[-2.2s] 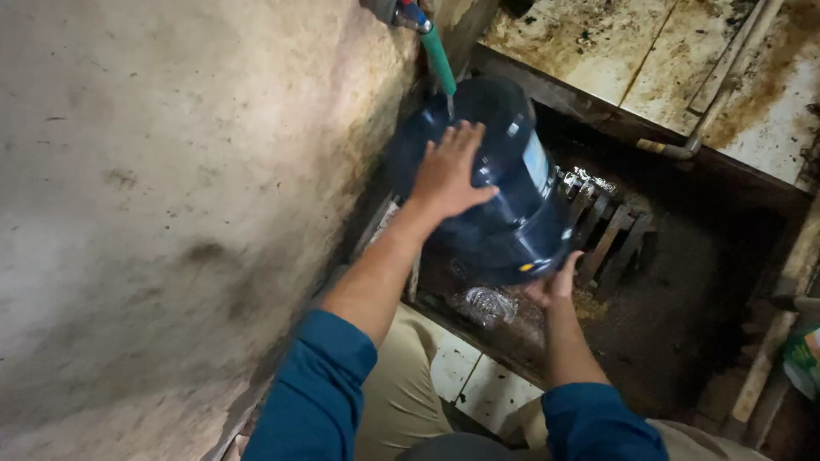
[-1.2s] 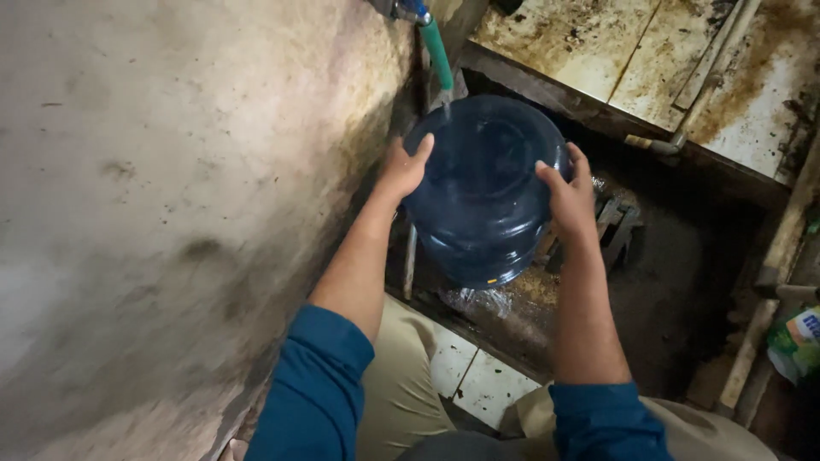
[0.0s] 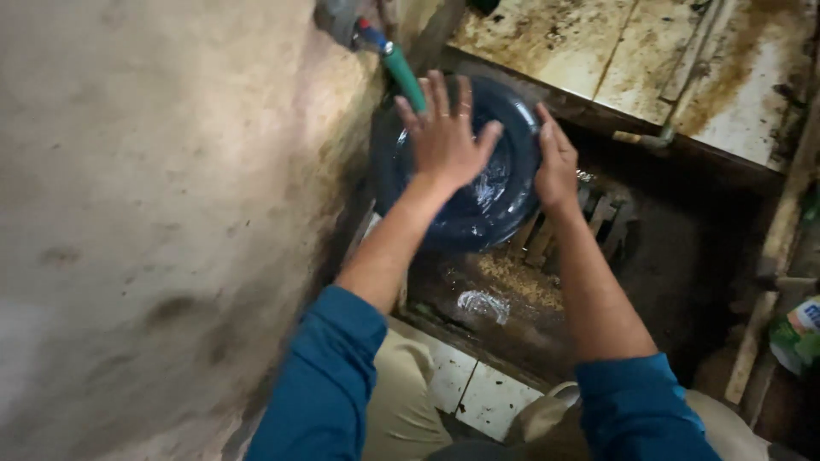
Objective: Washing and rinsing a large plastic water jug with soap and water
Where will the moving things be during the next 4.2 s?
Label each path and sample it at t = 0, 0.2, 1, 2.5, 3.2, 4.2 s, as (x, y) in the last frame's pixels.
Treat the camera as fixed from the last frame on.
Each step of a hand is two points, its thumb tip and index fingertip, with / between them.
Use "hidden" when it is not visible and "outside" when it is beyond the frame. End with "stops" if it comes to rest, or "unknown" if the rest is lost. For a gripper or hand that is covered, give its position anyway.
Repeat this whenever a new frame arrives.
left hand: (496, 122)/(459, 78) (547, 169)/(548, 124) (542, 176)/(545, 126) (512, 142)/(491, 83) (460, 133)/(433, 79) (523, 160)/(517, 100)

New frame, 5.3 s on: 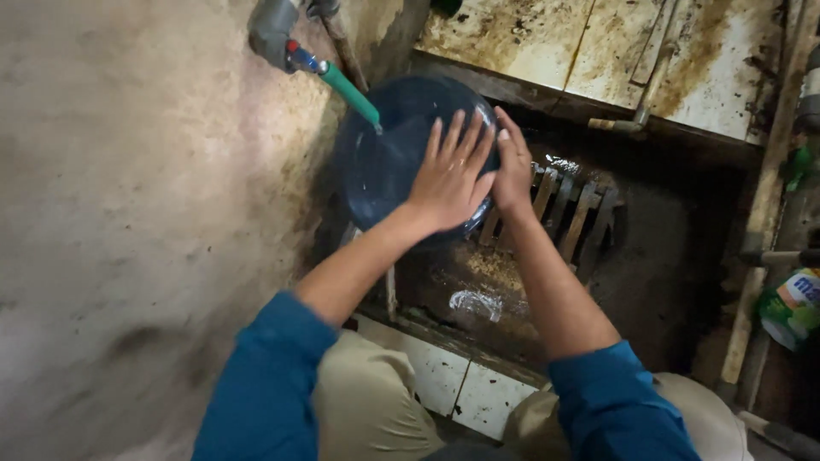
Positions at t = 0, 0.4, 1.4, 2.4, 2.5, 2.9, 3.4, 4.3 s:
large blue plastic water jug: (418, 160) (415, 162) (412, 161) (462, 209) (462, 199) (442, 189) (432, 188) (440, 186)
blue and red tap handle: (302, 56) (302, 56) (302, 56) (302, 56) (302, 56) (302, 56) (302, 56) (312, 78)
left hand: (490, 182)/(487, 129) (400, 197)/(372, 147) (374, 174)/(321, 143) (394, 202)/(384, 187) (398, 207)/(385, 184) (376, 204)/(375, 202) (430, 223)/(368, 170) (426, 206)/(366, 166)
right hand: (501, 134)/(496, 108) (485, 132)/(495, 105) (499, 136)/(496, 114) (538, 179)/(528, 191) (542, 170)/(523, 186) (515, 158)/(498, 173) (476, 173)/(487, 166) (313, 98)/(265, 77)

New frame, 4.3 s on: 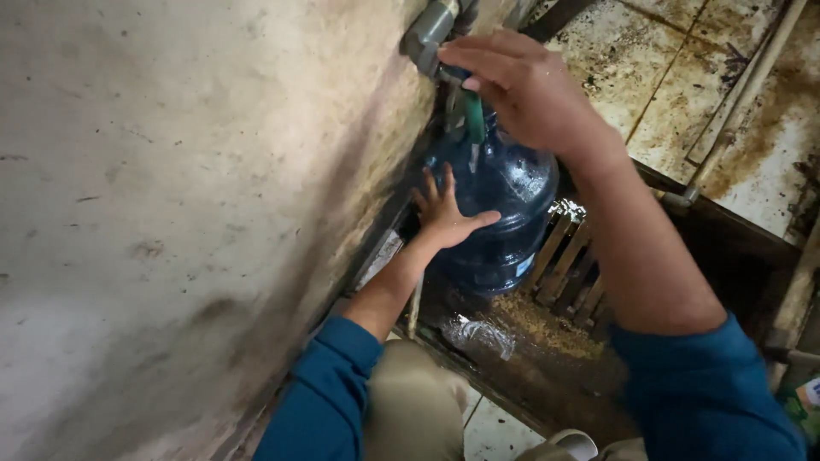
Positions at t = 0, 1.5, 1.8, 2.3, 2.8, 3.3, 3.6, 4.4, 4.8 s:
dark green scouring pad: (354, 315) (354, 315) (354, 315) (330, 341) (310, 330) (295, 321) (306, 303) (300, 341) (322, 298)
small translucent plastic soap tub: (325, 307) (325, 307) (300, 339) (306, 333) (308, 315) (294, 325) (302, 325) (296, 331) (310, 320)
left hand: (495, 217)/(444, 165) (412, 256)/(412, 234) (323, 314)/(331, 292) (280, 366)/(284, 348) (297, 336)/(299, 333) (288, 339)/(287, 338) (285, 340)/(286, 337) (293, 356)/(285, 346) (312, 321)/(319, 301)
right hand: (473, 83)/(444, 51) (418, 197)/(418, 169) (346, 308)/(354, 309) (326, 346)/(319, 341) (304, 353)/(280, 330) (288, 335)/(266, 318) (296, 326)/(285, 321) (298, 354)/(285, 342) (329, 310)/(318, 297)

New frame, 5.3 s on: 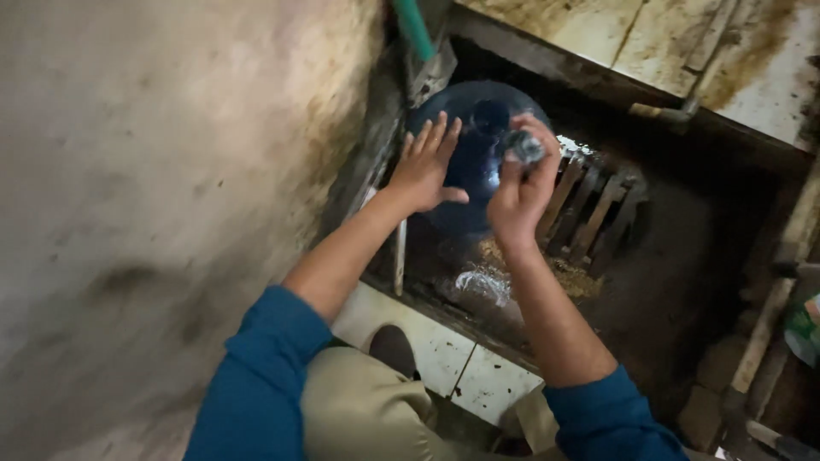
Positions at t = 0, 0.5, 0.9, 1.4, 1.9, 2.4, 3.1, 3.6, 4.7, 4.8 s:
large blue plastic water jug: (477, 156) (481, 159) (483, 157) (484, 161) (487, 166) stops
dark green scouring pad: (523, 146) (547, 120) (521, 120) (506, 104) hidden hidden hidden hidden hidden hidden
left hand: (464, 198)/(456, 123) (481, 211)/(462, 120) (478, 213)/(461, 121) (478, 212)/(462, 122) (501, 211)/(464, 130) (475, 228)/(466, 133) (469, 179)/(464, 140) (483, 188)/(467, 139) (485, 198)/(465, 137) (485, 199)/(465, 138)
right hand: (510, 148)/(518, 131) (544, 133)/(543, 108) (525, 124)/(514, 110) (520, 106)/(495, 98) (536, 113)/(529, 100) (542, 158)/(554, 137) (519, 162)/(548, 129) (547, 153)/(549, 128) (514, 109)/(497, 103) (528, 112)/(501, 108)

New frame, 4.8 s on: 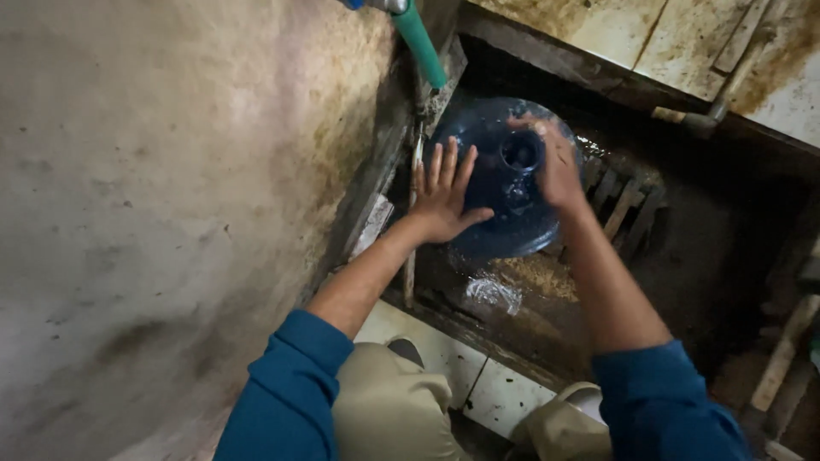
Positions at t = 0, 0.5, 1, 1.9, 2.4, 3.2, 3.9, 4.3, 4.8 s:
dark green scouring pad: hidden hidden hidden (488, 230) (469, 161) hidden hidden hidden hidden
left hand: (492, 214)/(471, 150) (490, 214)/(471, 149) (488, 213)/(468, 149) (483, 244)/(493, 199) (487, 186)/(471, 145) (500, 135)/(517, 119) (498, 118)/(500, 119) (448, 130)/(451, 127) (442, 143)/(448, 132)
right hand: (538, 125)/(509, 120) (549, 151)/(546, 131) (542, 175)/(559, 147) (486, 226)/(533, 195) (541, 178)/(551, 147) (542, 185)/(552, 152) stops

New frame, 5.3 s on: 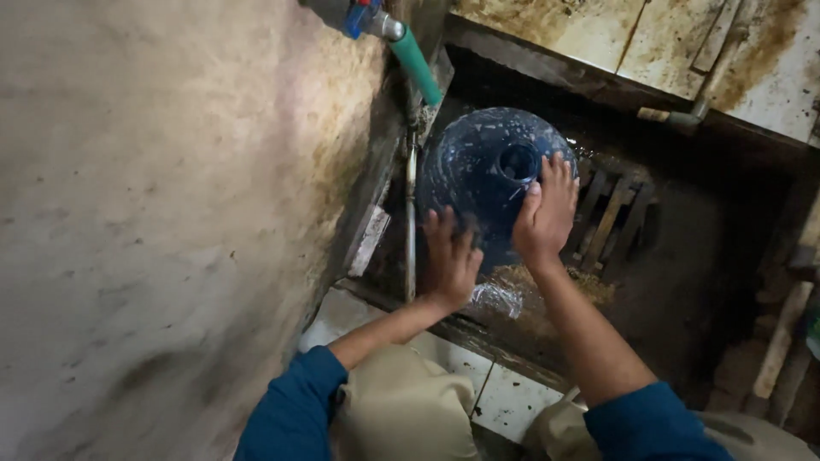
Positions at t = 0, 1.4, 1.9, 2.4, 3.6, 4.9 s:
dark green scouring pad: hidden (471, 113) hidden hidden hidden (521, 239)
left hand: (475, 242)/(470, 216) (467, 128)/(469, 115) (452, 131)/(453, 121) (508, 196)/(485, 150) (482, 258)/(486, 226) (465, 205)/(459, 152)
right hand: (533, 189)/(541, 158) (530, 192)/(538, 161) (529, 191)/(536, 161) (527, 190)/(536, 159) (532, 191)/(535, 159) (491, 251)/(500, 232)

